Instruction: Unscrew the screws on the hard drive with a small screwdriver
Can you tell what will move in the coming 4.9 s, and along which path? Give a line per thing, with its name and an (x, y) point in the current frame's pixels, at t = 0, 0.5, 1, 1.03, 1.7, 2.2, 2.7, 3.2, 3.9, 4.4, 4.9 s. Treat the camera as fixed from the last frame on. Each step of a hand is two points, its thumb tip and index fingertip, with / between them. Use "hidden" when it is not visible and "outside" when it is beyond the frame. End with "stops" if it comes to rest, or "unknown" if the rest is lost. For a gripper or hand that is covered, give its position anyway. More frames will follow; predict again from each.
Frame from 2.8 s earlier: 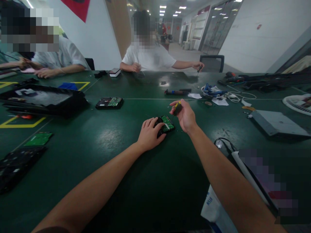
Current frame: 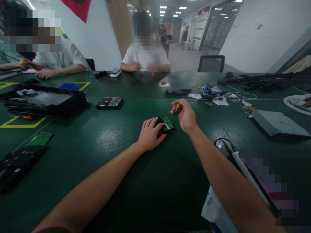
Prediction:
right hand: (183, 97)/(174, 104) (179, 100)/(174, 105) (176, 101)/(175, 106) (177, 101)/(175, 106) (180, 98)/(175, 105) (175, 100)/(175, 105) (183, 97)/(174, 105) (184, 97)/(175, 105) (185, 97)/(175, 105) (181, 98)/(175, 106) (177, 101)/(176, 106)

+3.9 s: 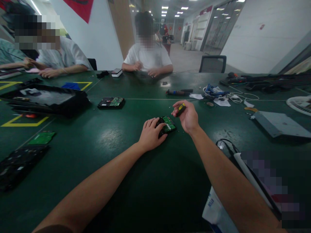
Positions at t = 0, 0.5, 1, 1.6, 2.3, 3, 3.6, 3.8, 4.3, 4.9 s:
small black and yellow screwdriver: (179, 112) (178, 112) (177, 113) (178, 113) (178, 112) (180, 112) (193, 94) (177, 97) (182, 90) (188, 101)
left hand: (166, 134)/(166, 124) (166, 134)/(166, 124) (166, 134)/(166, 124) (166, 134)/(166, 124) (166, 134)/(166, 124) (166, 134)/(166, 124) (166, 134)/(164, 123) (171, 139)/(171, 129) (220, 218)/(222, 198) (224, 228)/(221, 195)
right hand: (187, 97)/(176, 106) (182, 99)/(176, 107) (179, 101)/(178, 106) (180, 101)/(180, 105) (180, 101)/(177, 107) (183, 99)/(180, 108) (189, 80)/(185, 92) (169, 86)/(173, 95) (173, 78)/(174, 90) (184, 94)/(186, 92)

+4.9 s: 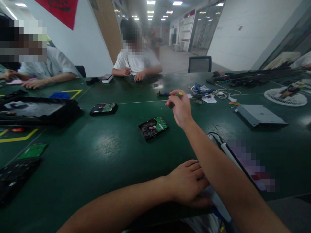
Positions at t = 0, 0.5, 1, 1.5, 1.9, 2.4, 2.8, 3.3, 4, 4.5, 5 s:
black hard drive with green circuit board: (154, 128) (154, 128) (154, 128) (155, 127) (151, 131) (152, 133) (152, 132) (152, 132) (154, 134) (156, 135) (157, 136)
small black and yellow screwdriver: (174, 101) (167, 110) (177, 116) (185, 130) (184, 129) (179, 124) (174, 125) (174, 125) (174, 130) (175, 111) (172, 111)
left hand: (213, 208)/(210, 181) (249, 175)/(247, 164) (233, 164)/(237, 149) (158, 136)/(152, 121) (155, 142)/(147, 127) (160, 143)/(152, 127) (162, 144)/(158, 126) (162, 144)/(157, 127) (157, 138)/(146, 122) (146, 125)/(142, 120) (151, 125)/(150, 122)
right hand: (169, 95)/(172, 93) (172, 98)/(170, 101) (174, 102)/(176, 100) (173, 129)/(177, 130) (175, 131)/(176, 130) (166, 120)/(167, 121) (162, 123)/(163, 124) (162, 123)/(163, 125) (163, 126)/(161, 125) (170, 110)/(170, 107) (169, 112)/(168, 106)

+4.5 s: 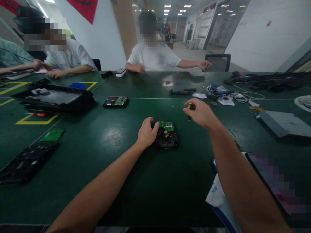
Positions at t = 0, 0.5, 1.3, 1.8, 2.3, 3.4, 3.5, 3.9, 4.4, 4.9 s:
small black and yellow screwdriver: (190, 111) (187, 111) (180, 110) (177, 110) stops
left hand: (157, 122)/(153, 117) (162, 123)/(160, 120) stops
right hand: (185, 110)/(185, 106) (183, 112)/(182, 105) (176, 110)/(177, 103) (177, 108)/(174, 99) (175, 107)/(174, 99) (176, 107)/(176, 101) (176, 105)/(176, 101) (178, 105)/(178, 101) stops

